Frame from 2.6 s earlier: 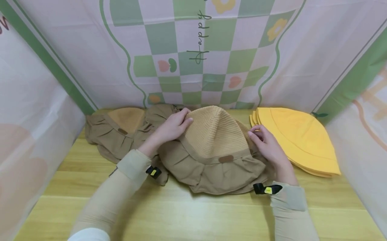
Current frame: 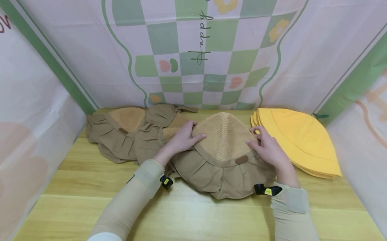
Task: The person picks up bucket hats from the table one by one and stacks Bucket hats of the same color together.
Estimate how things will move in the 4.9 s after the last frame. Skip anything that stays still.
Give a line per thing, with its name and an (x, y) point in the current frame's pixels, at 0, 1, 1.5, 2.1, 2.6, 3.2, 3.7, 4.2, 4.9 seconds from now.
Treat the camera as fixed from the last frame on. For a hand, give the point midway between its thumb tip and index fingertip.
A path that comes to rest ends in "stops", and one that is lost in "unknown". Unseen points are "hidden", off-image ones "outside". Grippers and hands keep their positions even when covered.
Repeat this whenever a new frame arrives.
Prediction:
brown bucket hat with straw crown: (223, 155) (229, 155) (231, 155) (230, 156) (230, 156) (229, 155) (227, 155) stops
brown bucket hat with straw crown: (163, 131) (167, 137) (168, 137) (168, 136) (163, 131) (147, 121) (131, 105) (127, 101) (148, 117)
left hand: (210, 130) (192, 126) (193, 130) (192, 125) (181, 116) (161, 104) (138, 87) (126, 80) (141, 84)
right hand: (257, 136) (266, 132) (268, 133) (267, 134) (267, 133) (265, 131) (264, 131) (262, 131) (259, 130)

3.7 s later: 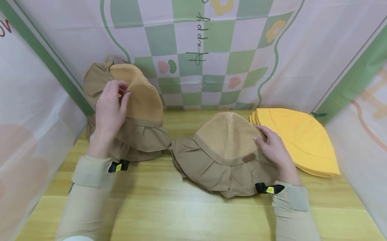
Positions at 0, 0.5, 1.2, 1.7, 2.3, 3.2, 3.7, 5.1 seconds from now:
brown bucket hat with straw crown: (226, 155) (224, 154) (224, 153) (235, 153) hidden hidden hidden hidden
brown bucket hat with straw crown: (129, 107) (124, 103) (146, 118) (183, 134) (209, 148) (214, 149) (213, 149) (207, 150)
left hand: (137, 89) (124, 81) (139, 86) (184, 102) (208, 113) (198, 119) (197, 129) (183, 124)
right hand: (262, 131) (261, 131) (257, 130) (252, 131) (249, 136) (247, 149) (247, 143) (237, 144)

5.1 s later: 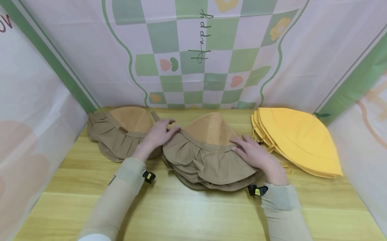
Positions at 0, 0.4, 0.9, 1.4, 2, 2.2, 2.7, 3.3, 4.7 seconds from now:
brown bucket hat with straw crown: (122, 132) (122, 132) (124, 134) (127, 129) (145, 128) (153, 130) (160, 127) (183, 135) (193, 133)
left hand: (185, 123) (151, 121) (144, 129) (138, 120) (149, 117) (157, 118) (170, 114) (202, 121) (180, 112)
right hand: (239, 144) (235, 149) (233, 147) (233, 142) (236, 147) (234, 146) (227, 143) (226, 141) (237, 140)

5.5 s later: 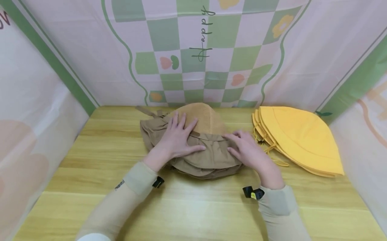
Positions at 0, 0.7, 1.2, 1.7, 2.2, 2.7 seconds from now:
brown bucket hat with straw crown: (192, 137) (184, 139) (159, 138) (142, 137) (134, 134) (132, 133)
left hand: (208, 132) (201, 135) (173, 132) (159, 129) (150, 126) (147, 121)
right hand: (232, 142) (223, 149) (197, 149) (180, 151) (168, 151) (168, 150)

